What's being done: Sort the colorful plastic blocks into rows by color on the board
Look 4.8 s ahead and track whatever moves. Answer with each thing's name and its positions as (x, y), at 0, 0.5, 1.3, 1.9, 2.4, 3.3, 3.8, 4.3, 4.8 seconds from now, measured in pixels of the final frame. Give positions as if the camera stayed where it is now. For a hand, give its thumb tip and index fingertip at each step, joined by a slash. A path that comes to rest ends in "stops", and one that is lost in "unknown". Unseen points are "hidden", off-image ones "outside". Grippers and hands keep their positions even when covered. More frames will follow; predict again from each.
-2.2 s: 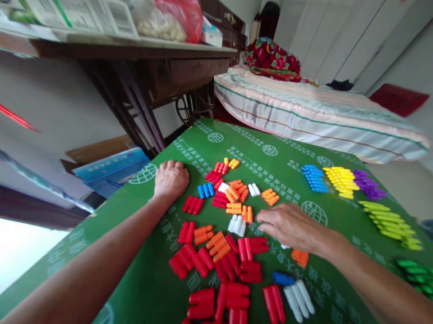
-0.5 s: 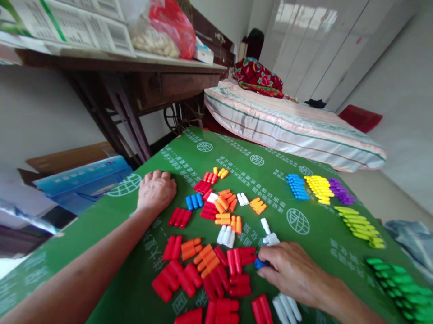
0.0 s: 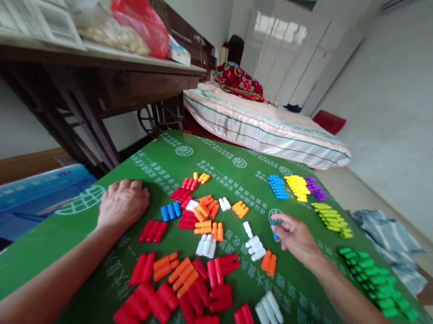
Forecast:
blue plastic block: (275, 231) (280, 231) (286, 196) (280, 193) stops
blue plastic block: (170, 212) (170, 212) (170, 212) (170, 212) (170, 212) (170, 212) (170, 212) (168, 213) (289, 193)
right hand: (271, 226)/(269, 221) (276, 233)/(275, 228) (280, 199)/(284, 194) (277, 186)/(283, 186) (277, 186)/(282, 187) (279, 176)/(280, 181) (192, 205)/(190, 209) (173, 216)/(173, 213) (285, 192)/(290, 183)

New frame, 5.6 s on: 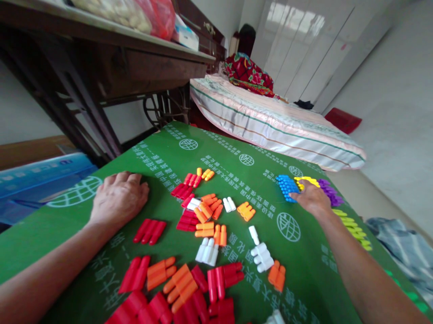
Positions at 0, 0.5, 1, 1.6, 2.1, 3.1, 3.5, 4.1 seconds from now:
left hand: (146, 184)/(139, 182) (147, 183)/(139, 181) (147, 183)/(139, 182) (145, 199)/(138, 194) outside/(111, 293) unknown
right hand: (291, 193)/(299, 182) (295, 185)/(304, 182) (305, 206)/(304, 206) outside/(312, 322) outside outside outside unknown

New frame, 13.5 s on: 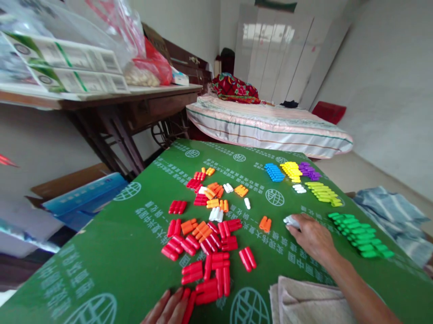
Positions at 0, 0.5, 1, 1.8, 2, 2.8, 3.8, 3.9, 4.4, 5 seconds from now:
single white plastic peg block: (247, 203) (247, 203) (247, 203) (303, 194) stops
white plastic block: (216, 214) (216, 214) (216, 214) (216, 214) (216, 214) (216, 214) (219, 217) (218, 218) (216, 220) (234, 210)
right hand: (292, 225)/(290, 223) (289, 225)/(290, 224) (252, 212)/(247, 202) (299, 194)/(306, 199) (298, 193)/(306, 198) (298, 194)/(306, 193) (219, 223)/(220, 216) (221, 223)/(220, 219) (220, 221)/(219, 221) (214, 224)/(217, 221)

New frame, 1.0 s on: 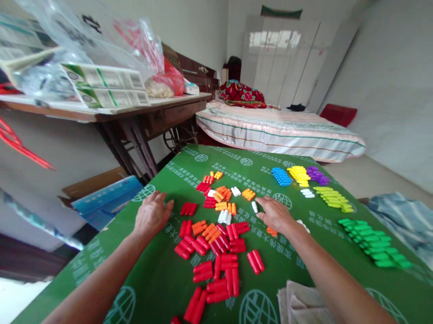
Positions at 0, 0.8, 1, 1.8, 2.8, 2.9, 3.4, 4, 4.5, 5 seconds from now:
single white plastic peg block: (254, 206) (312, 198) stops
white plastic block: (225, 217) (225, 217) (225, 217) (225, 217) (227, 219) (227, 220) (225, 221) (242, 212) (256, 204) (314, 204)
left hand: (172, 200)/(165, 196) (184, 186)/(174, 190) (185, 186)/(173, 190) (181, 190)/(172, 191) stops
right hand: (259, 215)/(255, 205) (306, 198)/(315, 203) (305, 196)/(314, 202) (306, 198)/(314, 197) (228, 224)/(228, 218) (229, 225)/(228, 220) (229, 222)/(228, 223) (223, 225)/(226, 222) (260, 210)/(250, 200) (319, 209)/(312, 195)

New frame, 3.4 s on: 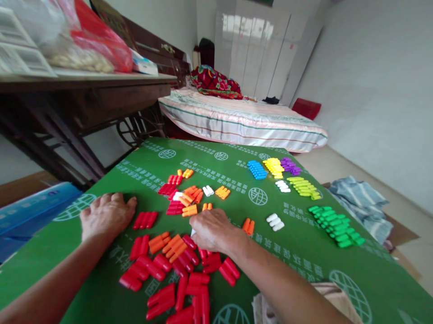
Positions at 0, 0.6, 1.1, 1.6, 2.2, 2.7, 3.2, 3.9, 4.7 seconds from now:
white plastic block: (275, 221) (275, 221) (275, 221) (275, 221) (275, 221) (275, 221) (275, 221) (276, 217) (282, 182)
white plastic block: (194, 232) (213, 219) (229, 208) (289, 198) (289, 195) stops
right hand: (198, 233)/(197, 233) (190, 238)/(194, 234) (234, 214)/(223, 203) (293, 202)/(287, 189) (288, 196)/(293, 186) (287, 196)/(293, 184) (283, 209)/(283, 204) (277, 225)/(274, 219) (281, 185)/(284, 182)

